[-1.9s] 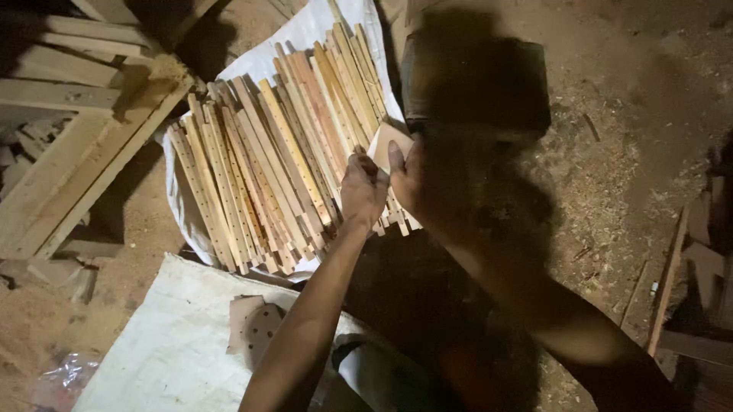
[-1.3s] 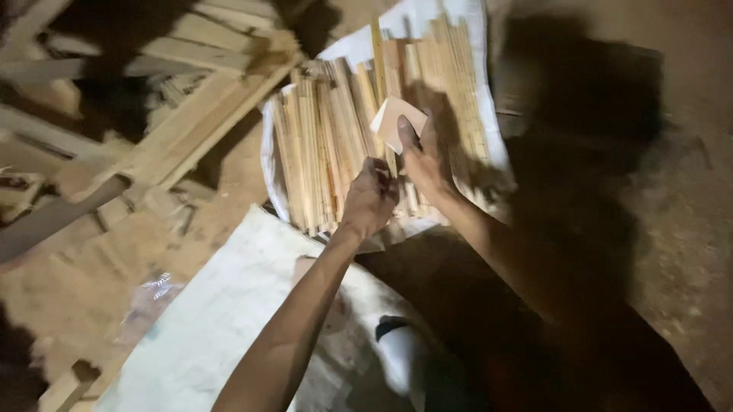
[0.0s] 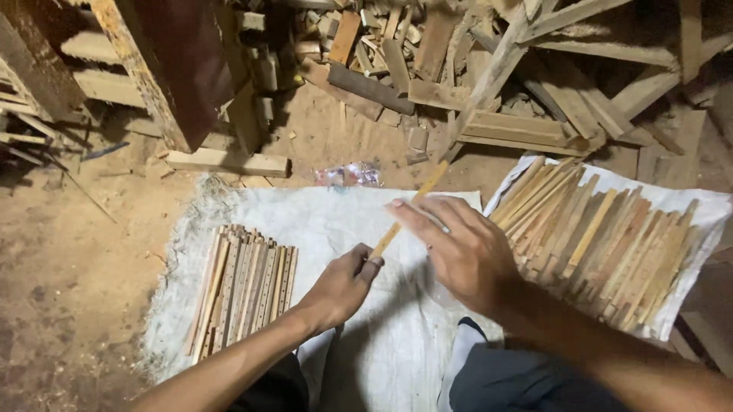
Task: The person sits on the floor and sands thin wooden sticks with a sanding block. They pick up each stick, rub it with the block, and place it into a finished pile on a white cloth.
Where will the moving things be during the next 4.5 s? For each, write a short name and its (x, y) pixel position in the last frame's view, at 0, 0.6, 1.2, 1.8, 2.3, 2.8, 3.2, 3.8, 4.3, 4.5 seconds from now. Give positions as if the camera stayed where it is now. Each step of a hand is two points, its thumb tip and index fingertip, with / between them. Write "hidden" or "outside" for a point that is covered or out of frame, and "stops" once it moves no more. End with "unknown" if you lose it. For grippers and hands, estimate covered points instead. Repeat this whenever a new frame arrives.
folded sandpaper block: (415, 217) (414, 239) (470, 202) (428, 239) (423, 238) (466, 208) (458, 210) (462, 208) (420, 241) (459, 200)
yellow drilled wooden stick: (407, 213) (421, 207) (429, 227) (427, 224) (434, 219) (433, 228) (428, 218) (433, 227) stops
left hand: (376, 261)/(375, 272) (388, 261)/(384, 272) (388, 277)/(383, 284) (388, 272)/(383, 274) (391, 267)/(386, 267) (393, 273)/(383, 275) (391, 265)/(381, 272) (400, 276)/(393, 283) (399, 272)/(392, 275) (397, 272)/(388, 277)
right hand: (432, 226)/(399, 207) (406, 265)/(380, 233) (463, 224)/(443, 194) (418, 263)/(403, 225) (418, 264)/(402, 235) (460, 225)/(440, 208) (463, 227)/(434, 197) (459, 233)/(439, 202) (425, 268)/(401, 247) (457, 230)/(437, 204)

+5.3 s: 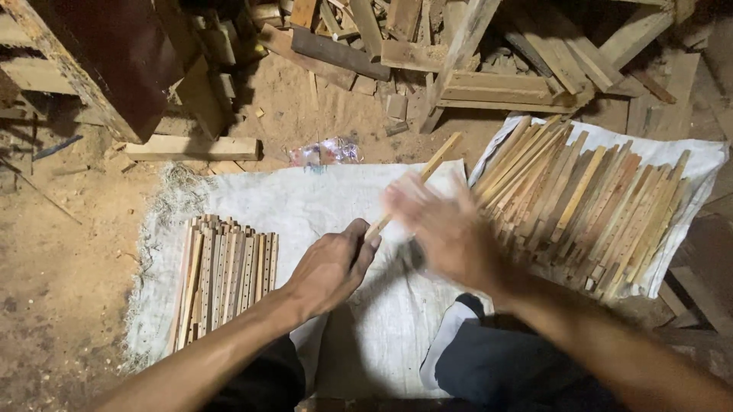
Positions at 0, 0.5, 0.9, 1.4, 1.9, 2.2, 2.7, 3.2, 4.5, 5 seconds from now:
folded sandpaper block: (412, 200) (442, 167) (426, 188) (458, 169) (461, 163) (430, 182) (463, 148) (462, 150) (399, 210) (429, 208)
yellow drilled wooden stick: (412, 188) (415, 192) (413, 197) (414, 202) (418, 195) (415, 190) (416, 187) (420, 186) (403, 198) (420, 200)
left hand: (374, 244)/(367, 251) (378, 251)/(373, 257) (376, 251)/(368, 254) (372, 259)/(368, 251) (377, 251)/(370, 250) (376, 242)/(367, 252) (375, 247)/(369, 237) (379, 245)/(372, 248) (402, 274)/(387, 283) (362, 239)/(366, 238)
right hand: (420, 229)/(391, 198) (445, 198)/(422, 173) (421, 220)/(404, 183) (452, 193)/(432, 170) (451, 185)/(435, 157) (423, 208)/(409, 178) (463, 180)/(443, 148) (456, 170)/(447, 139) (405, 221)/(401, 214) (421, 221)/(399, 208)

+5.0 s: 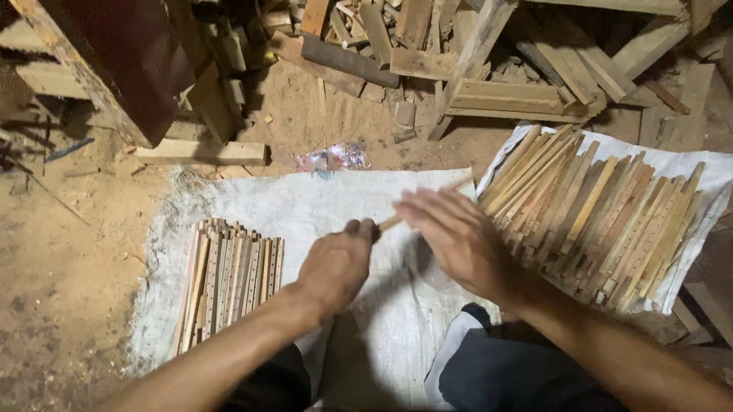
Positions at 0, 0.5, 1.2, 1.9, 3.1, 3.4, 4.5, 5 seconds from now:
folded sandpaper block: (429, 212) (449, 183) (458, 168) (417, 223) (437, 197) (473, 161) (428, 211) (426, 209)
yellow drilled wooden stick: (421, 204) (425, 205) (425, 190) (427, 189) (428, 195) (429, 201) (431, 193) (421, 191)
left hand: (363, 243)/(368, 241) (387, 256)/(378, 260) (384, 247)/(376, 256) (387, 248)/(379, 249) (386, 250)/(381, 257) (391, 259)/(386, 253) (390, 255)/(382, 262) (391, 256)/(389, 250)
right hand: (422, 224)/(400, 212) (432, 210)/(422, 179) (455, 189)/(433, 160) (414, 241)/(380, 214) (431, 215)/(402, 193) (468, 185)/(445, 155) (419, 232)/(386, 212) (421, 226)/(389, 210)

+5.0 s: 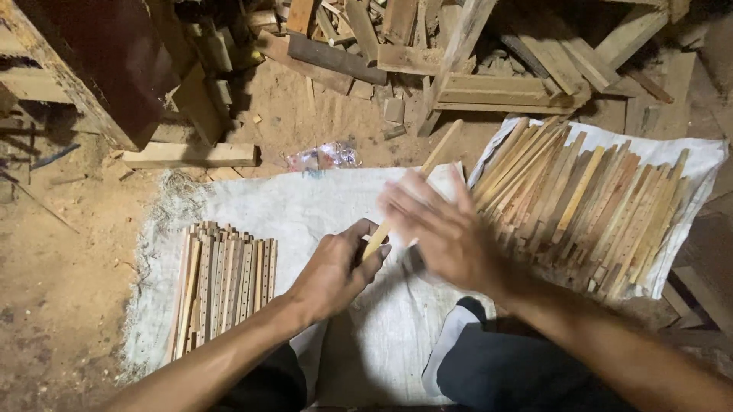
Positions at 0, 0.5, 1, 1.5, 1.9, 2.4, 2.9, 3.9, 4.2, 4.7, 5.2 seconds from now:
folded sandpaper block: (417, 206) (432, 175) (461, 153) (489, 137) (473, 139) (443, 144) (301, 231) (210, 298) (222, 279) (426, 160) (587, 196)
yellow drilled wooden stick: (412, 189) (409, 188) (411, 202) (411, 190) (419, 180) (370, 202) (259, 292) (194, 342) hidden hidden hidden
left hand: (382, 255)/(380, 248) (381, 244)/(378, 255) (388, 265)/(386, 264) (379, 245)/(378, 256) (376, 222)/(375, 232) (334, 242)/(332, 221) (246, 334)/(240, 322) (190, 392)/(193, 377) (205, 344)/(197, 340) (362, 186)/(359, 173) (527, 197)/(530, 187)
right hand: (412, 223)/(380, 208) (433, 201)/(403, 178) (470, 173)/(438, 149) (490, 149)/(472, 117) (496, 137)/(482, 124) (458, 140)/(451, 137) (309, 227)/(308, 224) (211, 292)/(214, 292) (221, 271)/(238, 260) (428, 156)/(429, 149) (600, 193)/(607, 185)

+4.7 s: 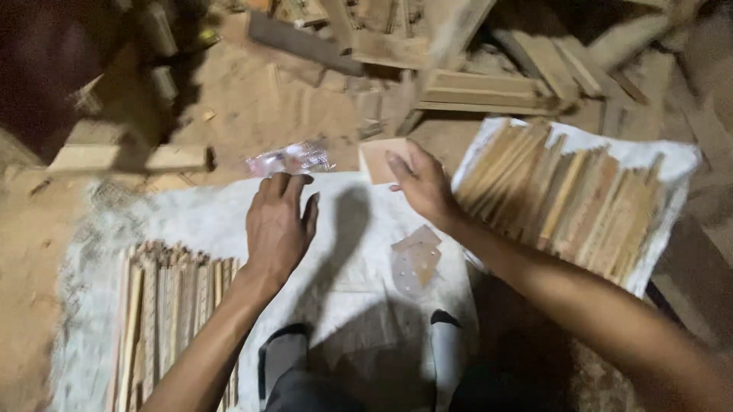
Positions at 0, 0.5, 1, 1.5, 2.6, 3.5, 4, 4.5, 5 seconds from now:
folded sandpaper block: (385, 160) (551, 187) (536, 203) (523, 205) (502, 214) (393, 282) (446, 239) (524, 219) (530, 223)
pair of yellow wooden sticks: hidden hidden hidden hidden (528, 186) (390, 254) (399, 256) stops
left hand: (314, 199)/(309, 184) (494, 194)/(495, 182) (507, 219)/(507, 208) (508, 218)/(503, 196) (495, 234)/(480, 206) (399, 302)/(382, 298) (423, 262)/(420, 245) (513, 230)/(516, 212) (509, 241)/(507, 208)
right hand: (387, 157)/(387, 147) (564, 184)/(569, 173) (544, 209)/(547, 201) (532, 208)/(527, 210) (517, 210)/(518, 218) (398, 277)/(403, 269) (455, 233)/(461, 234) (532, 214)/(534, 211) (542, 218)/(543, 225)

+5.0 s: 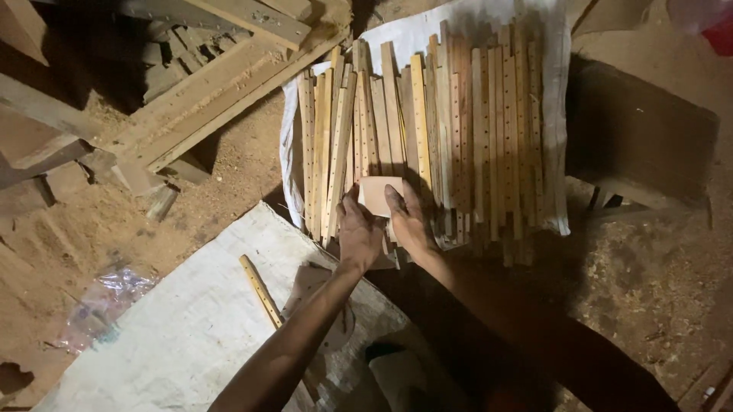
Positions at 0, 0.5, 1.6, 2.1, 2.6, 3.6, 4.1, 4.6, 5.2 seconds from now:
folded sandpaper block: (380, 196) (363, 194) (309, 317) (334, 214) (350, 200) (352, 217) (313, 316) (328, 326) (359, 252)
small bunch of pale wooden sticks: hidden hidden hidden hidden hidden (345, 160) (290, 269) (291, 299) (294, 299)
left hand: (380, 219)/(358, 187) (379, 218)/(357, 199) (317, 348)/(294, 329) (320, 257)/(305, 234) (354, 234)/(323, 200) (356, 237)/(342, 209) (334, 335)/(301, 311) (336, 351)/(291, 334) (363, 277)/(336, 249)
right hand: (383, 190)/(399, 184) (361, 186)/(377, 180) (293, 318)/(311, 298) (329, 202)/(352, 193) (347, 197)/(363, 190) (348, 207)/(363, 197) (304, 315)/(311, 297) (327, 323)/(332, 303) (358, 244)/(377, 227)

